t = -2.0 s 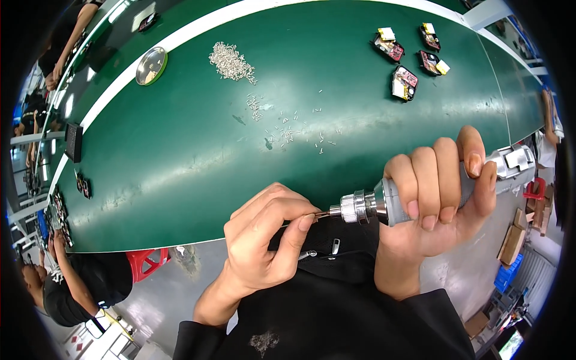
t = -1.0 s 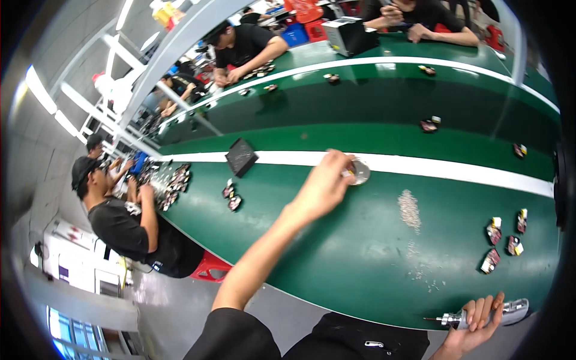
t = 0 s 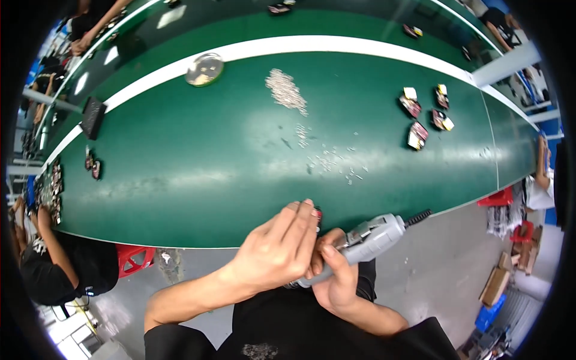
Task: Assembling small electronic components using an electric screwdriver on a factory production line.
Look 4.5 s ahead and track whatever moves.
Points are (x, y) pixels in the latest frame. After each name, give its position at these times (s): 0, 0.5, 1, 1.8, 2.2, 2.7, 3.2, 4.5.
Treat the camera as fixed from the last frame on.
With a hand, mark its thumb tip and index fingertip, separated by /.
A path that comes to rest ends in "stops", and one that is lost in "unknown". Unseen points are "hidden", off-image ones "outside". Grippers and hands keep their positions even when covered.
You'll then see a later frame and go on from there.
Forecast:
grey electric screwdriver: (356, 247) (369, 249) (415, 215) (394, 214) (434, 216) (438, 203) (439, 202) (440, 239)
small black and red electronic module: (316, 219) (325, 225) (323, 230) (323, 229) (301, 230) (101, 143) stops
left hand: (300, 235)/(309, 211) (303, 247)/(313, 221) (299, 252)/(310, 225) (302, 255)/(311, 227) (282, 247)/(293, 225) (285, 147)/(294, 130) (283, 114)/(289, 110) (336, 254)/(346, 257)
right hand: (329, 248)/(327, 248) (339, 249)/(337, 249) (460, 217)/(422, 206) (372, 232)/(375, 213) (423, 271)/(387, 228) (444, 194)/(430, 197) (440, 195)/(428, 200) (492, 213)/(478, 221)

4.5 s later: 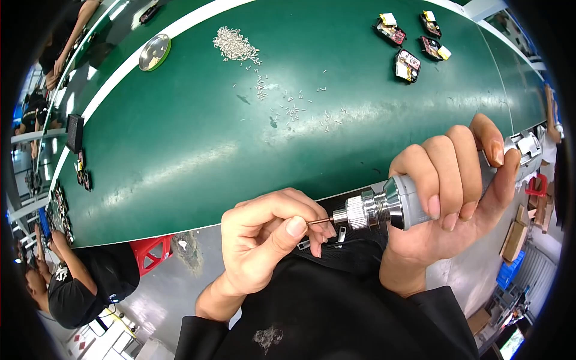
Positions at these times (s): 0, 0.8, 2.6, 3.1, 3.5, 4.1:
grey electric screwdriver: (445, 189) (455, 150) (361, 210) (424, 175) (399, 150) (371, 152)
small black and red electronic module: (150, 13) (150, 13) (302, 185) (304, 195) (302, 192) (298, 191)
left hand: (300, 222)/(320, 223) (210, 64)/(209, 43) (288, 212)/(290, 181) (283, 222)/(291, 188) (284, 217)/(293, 189) (286, 218)/(293, 189)
right hand: (514, 149)/(498, 160) (490, 126)/(478, 132) (316, 218)/(320, 217) (490, 176)/(436, 168) (468, 135)/(405, 141) (403, 158)/(375, 156)

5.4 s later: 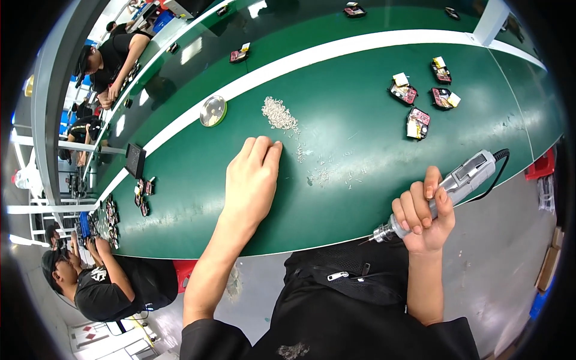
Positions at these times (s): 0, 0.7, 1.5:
grey electric screwdriver: (436, 198) (439, 214) (422, 237)
left hand: (276, 156)/(277, 144) (306, 234)/(308, 241) (324, 253)/(333, 266)
right hand: (444, 188)/(432, 194) (463, 187)/(450, 197) (479, 205)/(451, 219)

